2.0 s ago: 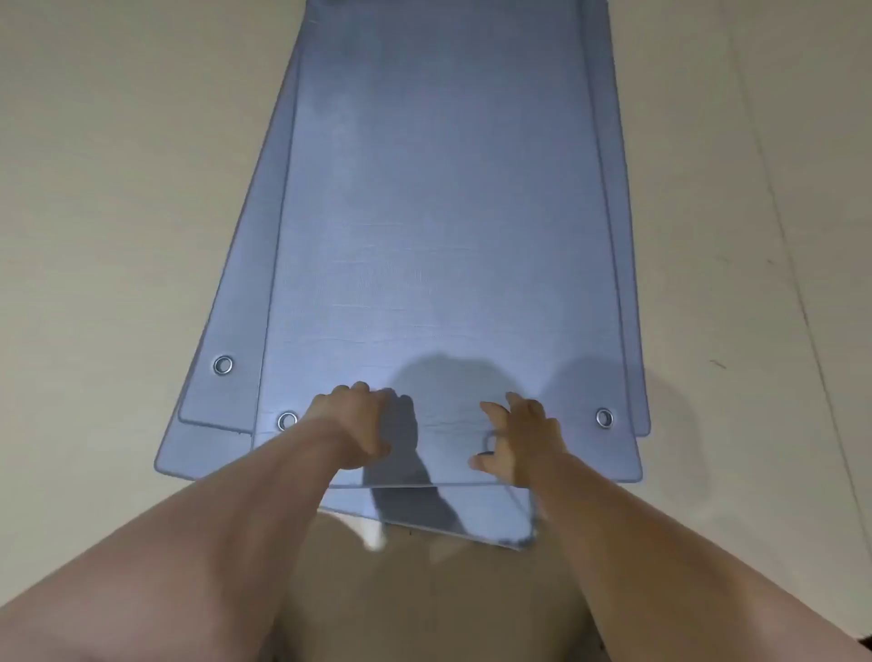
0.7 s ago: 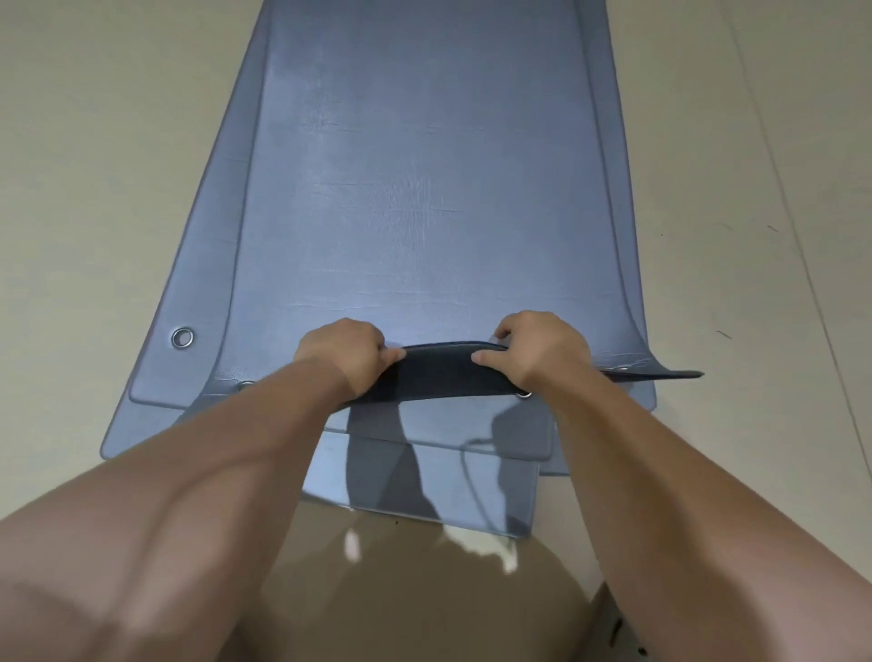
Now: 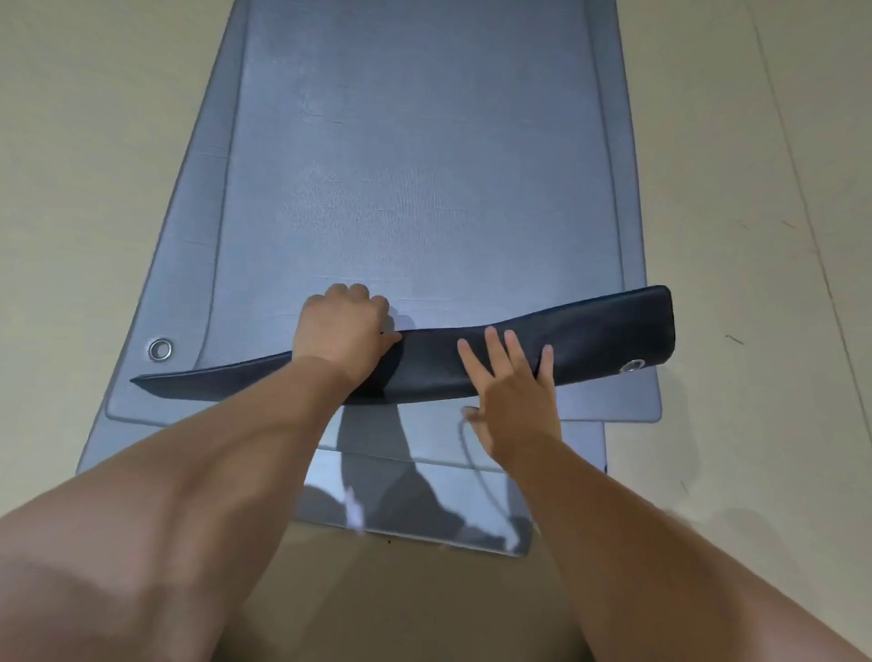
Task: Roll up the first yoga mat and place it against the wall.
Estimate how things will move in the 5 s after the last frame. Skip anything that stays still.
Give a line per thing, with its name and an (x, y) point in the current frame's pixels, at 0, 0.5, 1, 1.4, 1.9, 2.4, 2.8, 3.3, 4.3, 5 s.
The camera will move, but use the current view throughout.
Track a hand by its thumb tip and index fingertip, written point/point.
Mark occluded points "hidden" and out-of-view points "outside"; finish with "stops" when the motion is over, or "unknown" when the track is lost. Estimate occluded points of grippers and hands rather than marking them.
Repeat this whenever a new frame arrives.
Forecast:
grey yoga mat with black underside: (416, 191) (419, 203) (415, 202) (404, 201) (406, 209) (410, 206) (410, 200) (401, 215) (413, 166) (416, 153)
left hand: (393, 329)/(369, 326) (369, 395)/(383, 355) (390, 391)/(388, 373) (381, 378)/(376, 372) (379, 311)/(375, 296) (383, 350)/(375, 299) (383, 314)/(379, 274) (394, 396)/(365, 329) (406, 239)/(386, 201) (401, 279)/(382, 190)
right hand: (460, 400)/(466, 331) (489, 391)/(468, 331) (495, 373)/(469, 370) (485, 377)/(454, 349) (435, 404)/(451, 312) (448, 357)/(450, 284) (478, 330)/(447, 264) (461, 348)/(432, 322) (406, 320)/(462, 237) (463, 271)/(437, 196)

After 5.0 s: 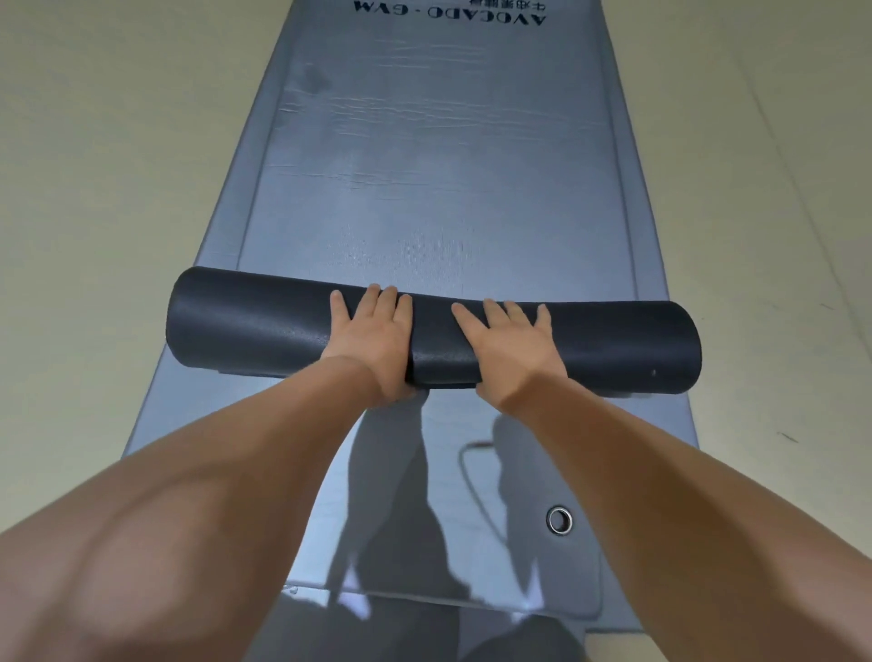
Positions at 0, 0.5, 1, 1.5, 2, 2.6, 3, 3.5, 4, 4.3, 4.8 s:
grey yoga mat with black underside: (436, 252) (437, 326) (439, 327) (438, 295) (440, 276) (430, 375) (435, 399) (438, 383) (442, 326) (439, 307) (436, 362)
left hand: (424, 388)/(401, 293) (401, 485)/(391, 393) (446, 510)/(391, 375) (455, 436)/(413, 300) (407, 361)/(412, 264) (382, 504)/(395, 400) (449, 577)/(426, 409) (485, 386)/(426, 301) (452, 443)/(423, 301) (434, 399)/(425, 269) (405, 445)/(424, 323)
right hand: (489, 374)/(460, 297) (483, 468)/(448, 412) (463, 475)/(451, 370) (461, 449)/(498, 335) (492, 375)/(485, 270) (480, 510)/(463, 425) (483, 523)/(464, 405) (472, 506)/(504, 389) (476, 430)/(500, 292) (512, 386)/(481, 276) (503, 441)/(461, 339)

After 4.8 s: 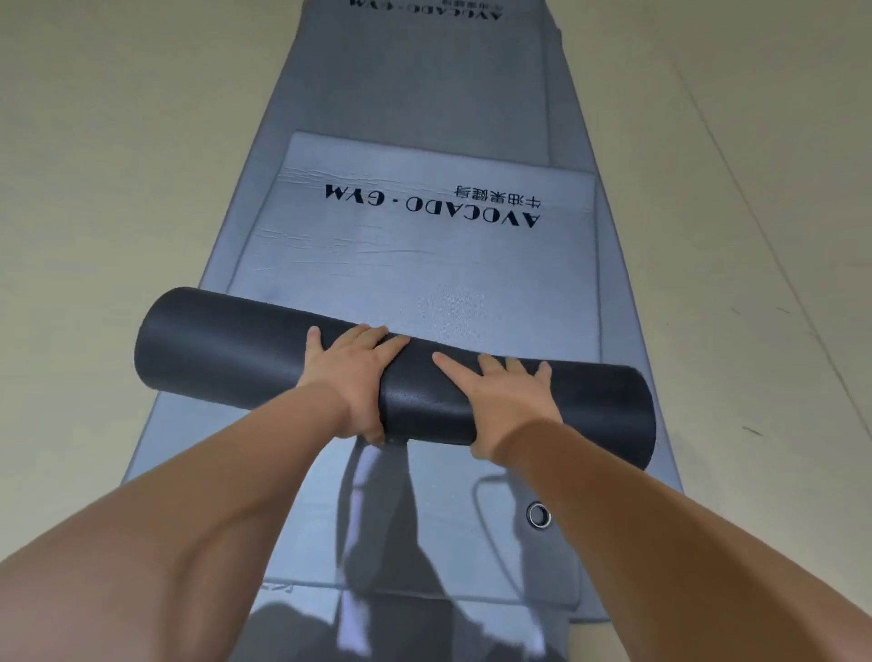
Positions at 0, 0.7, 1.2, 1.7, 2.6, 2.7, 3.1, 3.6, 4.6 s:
grey yoga mat with black underside: (416, 369) (402, 446) (411, 401) (417, 367) (425, 430) (425, 433) (429, 405) (436, 378) (437, 305)
left hand: (388, 445)/(405, 334) (394, 558)/(383, 410) (413, 459)/(412, 339) (402, 444)/(399, 311) (431, 503)/(400, 384) (423, 514)/(398, 387) (416, 465)/(418, 353) (428, 416)/(432, 310) (416, 351)/(423, 244)
right hand: (479, 439)/(437, 347) (460, 526)/(431, 403) (437, 535)/(457, 399) (459, 455)/(470, 327) (533, 494)/(459, 401) (526, 502)/(453, 406) (460, 476)/(459, 336) (465, 469)/(490, 349) (479, 362)/(459, 255)

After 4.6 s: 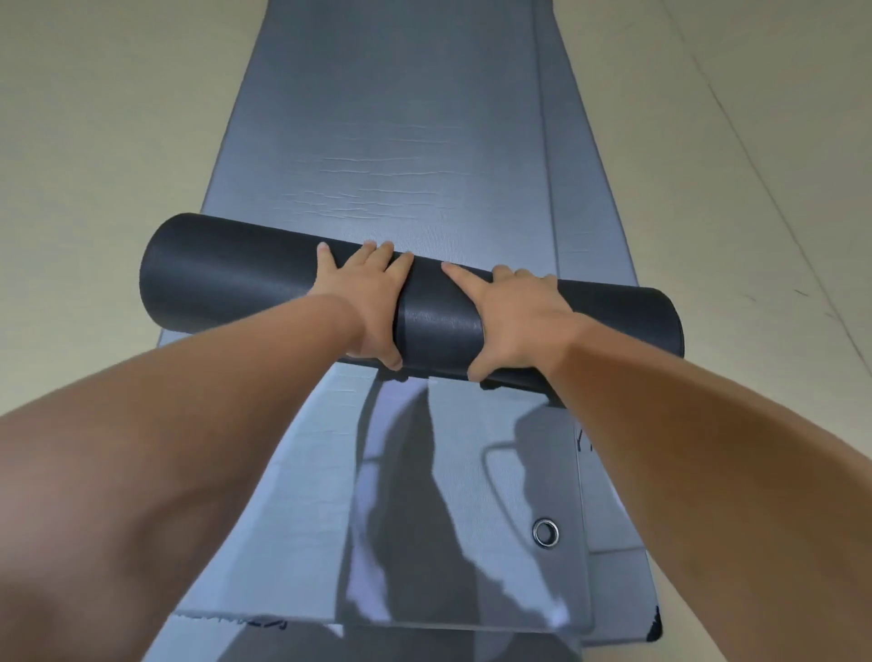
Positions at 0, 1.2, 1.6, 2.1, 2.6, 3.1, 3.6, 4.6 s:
grey yoga mat with black underside: (425, 314) (410, 457) (407, 446) (237, 214) hidden hidden hidden hidden
left hand: (405, 366)/(406, 246) (402, 412)/(363, 410) (392, 415)/(364, 406) (233, 240)/(193, 212) unknown
right hand: (473, 375)/(447, 257) (372, 503)/(421, 381) (393, 452)/(409, 395) (258, 324)/(311, 181) unknown

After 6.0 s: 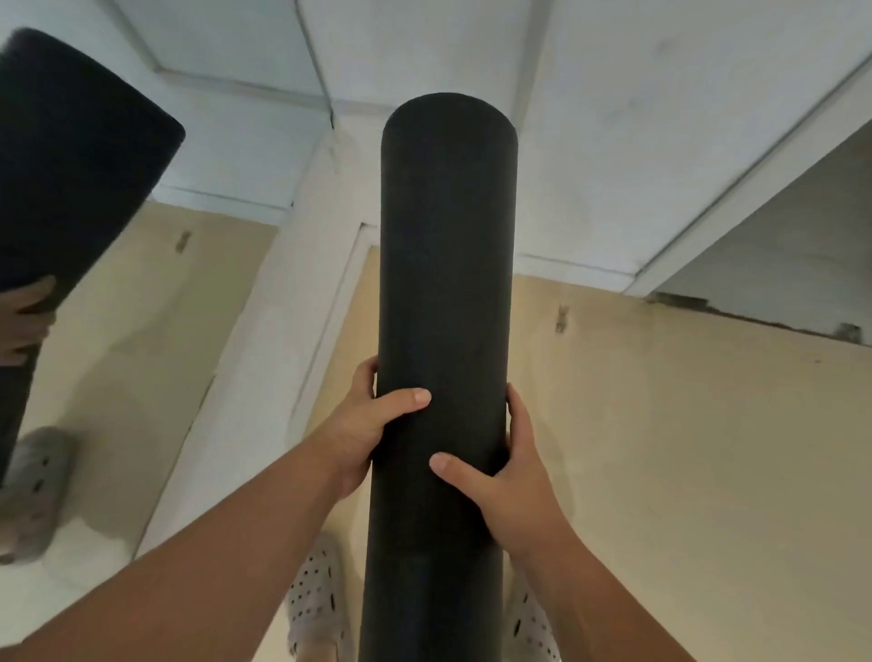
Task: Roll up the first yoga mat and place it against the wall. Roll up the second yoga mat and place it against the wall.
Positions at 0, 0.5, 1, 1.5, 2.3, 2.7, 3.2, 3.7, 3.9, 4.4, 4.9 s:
grey yoga mat with black underside: (441, 389) (435, 416) (416, 405) (392, 397) (360, 362) (361, 352) (354, 356) (354, 356) (354, 356) hidden hidden
left hand: (432, 400)/(403, 357) (421, 405)/(413, 388) (400, 401)/(388, 385) (392, 460)/(354, 411) (368, 456)/(354, 391) (363, 450)/(352, 395) (443, 483)/(429, 392) unknown
right hand: (428, 461)/(496, 379) (416, 431)/(461, 397) (395, 424)/(439, 397) (366, 419)/(426, 392) (364, 394)/(386, 375) (401, 413)/(423, 402) (610, 425)/(629, 408) unknown

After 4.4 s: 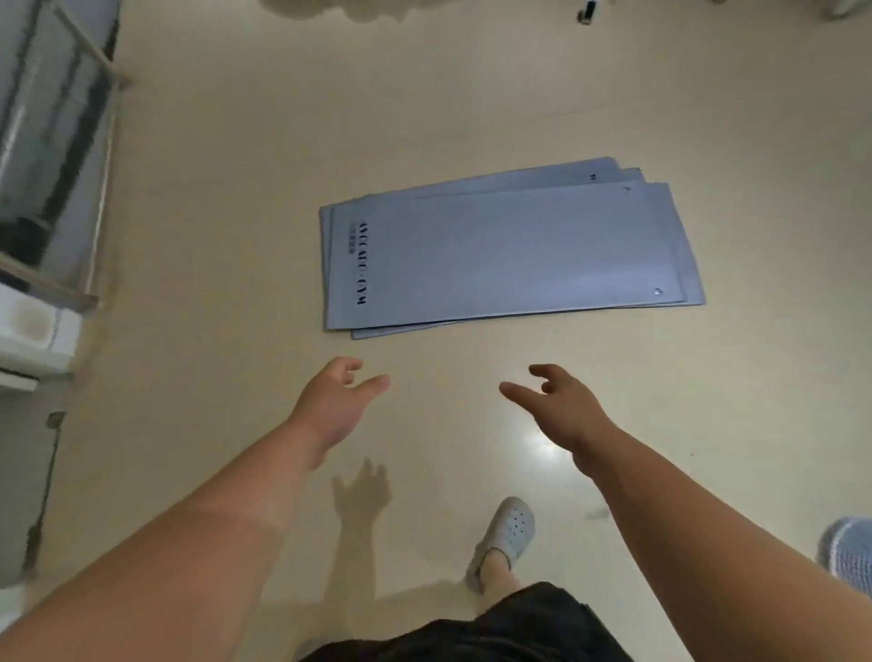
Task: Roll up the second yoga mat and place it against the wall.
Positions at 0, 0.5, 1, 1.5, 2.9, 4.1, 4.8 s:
grey yoga mat with black underside: (497, 252) (497, 252) (497, 252) (497, 252) (497, 252) (531, 273) (519, 278)
left hand: (387, 373)/(366, 362) (620, 212)/(581, 195) (744, 76)/(711, 80) (805, 42)/(762, 53) (709, 212)/(692, 226) (681, 242)/(659, 248) (662, 253)/(664, 265)
right hand: (502, 383)/(529, 366) (745, 231)/(755, 235) (861, 99)/(870, 117) outside (702, 180)/(676, 180) (665, 220)/(665, 221) (657, 230)/(649, 229)

